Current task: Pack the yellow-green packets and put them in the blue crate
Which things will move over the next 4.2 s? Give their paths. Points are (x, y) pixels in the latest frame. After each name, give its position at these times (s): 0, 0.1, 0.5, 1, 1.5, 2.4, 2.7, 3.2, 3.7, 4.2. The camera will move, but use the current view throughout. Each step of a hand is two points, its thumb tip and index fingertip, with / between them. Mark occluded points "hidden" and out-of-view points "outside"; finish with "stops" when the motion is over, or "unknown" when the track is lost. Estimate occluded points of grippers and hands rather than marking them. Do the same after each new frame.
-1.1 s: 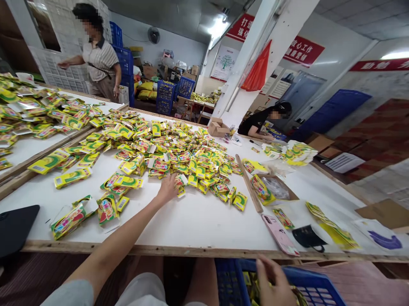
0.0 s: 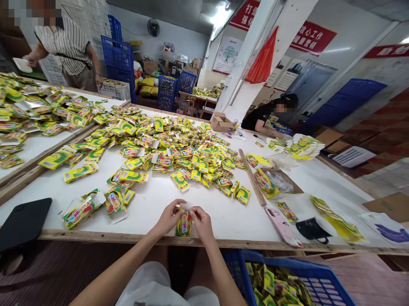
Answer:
yellow-green packet: (184, 223) (184, 222) (185, 222) (185, 221) (184, 223) (184, 224) (263, 249) hidden hidden hidden
yellow-green packet: (180, 180) (180, 180) (180, 180) (180, 180) (180, 180) (180, 180) (180, 179) (189, 214) (183, 222) (185, 221)
left hand: (186, 210)/(187, 205) (185, 212)/(184, 204) (185, 214)/(185, 206) (185, 215)/(185, 206) (184, 215)/(187, 211) (185, 212)/(187, 211) (183, 193)/(187, 184) (186, 196)/(186, 201) (184, 212)/(184, 211) (184, 211)/(184, 201)
right hand: (191, 211)/(189, 212) (192, 211)/(191, 211) (193, 209)/(190, 212) (193, 209)/(190, 211) (192, 210)/(191, 213) (189, 212)/(187, 211) (259, 236)/(259, 235) (203, 220)/(204, 215) (189, 211)/(188, 210) (189, 210)/(190, 210)

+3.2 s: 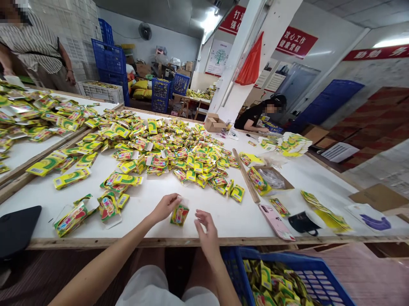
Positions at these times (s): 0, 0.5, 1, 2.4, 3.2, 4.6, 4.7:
yellow-green packet: (180, 213) (177, 223) (178, 223) hidden hidden hidden hidden
yellow-green packet: (130, 179) (130, 179) (130, 179) (123, 178) (174, 223) hidden hidden
yellow-green packet: (180, 175) (180, 175) (180, 175) (180, 175) (180, 175) (180, 176) (183, 190)
left hand: (181, 197)/(181, 202) (179, 213)/(179, 212) (179, 213)/(179, 203) (134, 179)/(136, 172) (175, 213)/(177, 208) (183, 186)/(187, 178) (185, 196)/(186, 184)
right hand: (198, 220)/(199, 215) (184, 212)/(184, 211) (185, 211)/(185, 210) (261, 240)/(262, 238) (182, 210)/(181, 207) (232, 243)/(231, 242) (220, 235)/(219, 234)

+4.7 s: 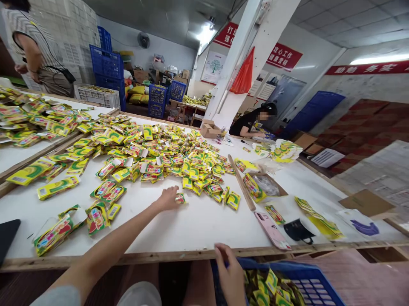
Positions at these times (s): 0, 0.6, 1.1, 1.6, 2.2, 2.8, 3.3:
yellow-green packet: (178, 199) (175, 236) (174, 237) (175, 240) stops
left hand: (179, 204)/(181, 192) (173, 231)/(175, 221) (174, 225)/(176, 227) (178, 224)/(180, 223) stops
right hand: (215, 248)/(215, 246) (181, 228)/(181, 220) (180, 222)/(179, 223) stops

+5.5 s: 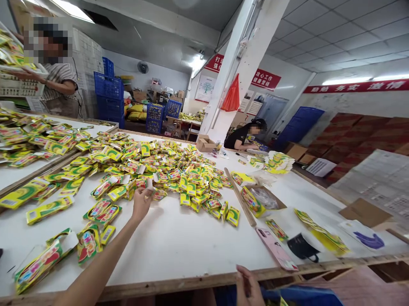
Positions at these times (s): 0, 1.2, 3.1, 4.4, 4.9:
yellow-green packet: (143, 184) (168, 260) hidden hidden hidden
yellow-green packet: (89, 242) (89, 242) (87, 239) (159, 262) (159, 262)
left hand: (153, 195)/(153, 195) (167, 245)/(169, 236) (93, 244)/(106, 237) (161, 246)/(161, 242) (162, 239)/(162, 241)

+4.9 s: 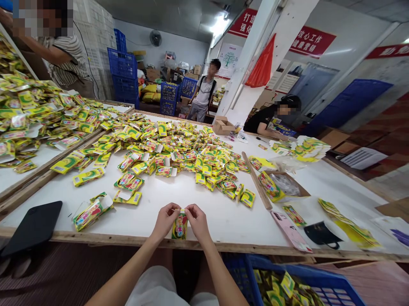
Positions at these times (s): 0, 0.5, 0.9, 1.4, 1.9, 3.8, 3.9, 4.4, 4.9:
yellow-green packet: (180, 225) (197, 225) hidden hidden hidden hidden hidden hidden hidden
yellow-green packet: (166, 171) (166, 171) (166, 169) (181, 223) (179, 224) hidden hidden hidden hidden
yellow-green packet: (132, 182) (132, 182) (132, 182) (132, 182) (132, 182) (152, 192) (165, 202) (175, 219) (175, 223)
left hand: (181, 209)/(181, 210) (178, 204)/(182, 202) (169, 176)/(171, 164) (183, 215)/(181, 204) (180, 213)/(180, 205) (151, 199)/(150, 185) (162, 211)/(163, 194) (174, 213)/(174, 209) (176, 212)/(177, 202)
right hand: (186, 209)/(186, 211) (203, 217)/(202, 216) unknown

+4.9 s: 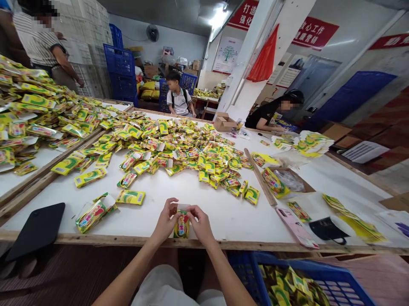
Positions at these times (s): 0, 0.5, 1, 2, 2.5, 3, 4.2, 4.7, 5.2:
yellow-green packet: (182, 224) (182, 225) (182, 224) (182, 225) (195, 222) hidden hidden hidden hidden
yellow-green packet: (131, 197) (131, 197) (131, 197) (131, 197) (131, 197) (149, 199) (182, 223) stops
left hand: (181, 211)/(181, 202) (184, 210)/(185, 211) (185, 211)/(186, 208) (183, 211)/(184, 212) (176, 211)/(180, 203) (154, 206)/(153, 191) (184, 216)/(185, 210) (181, 213)/(182, 210) (181, 214)/(181, 212)
right hand: (189, 212)/(186, 210) (188, 210)/(186, 214) (189, 207)/(186, 211) (187, 211)/(186, 212) (200, 217)/(199, 213) (257, 241)/(257, 237) (189, 219)/(188, 208) (190, 211)/(187, 211) (188, 212)/(187, 210)

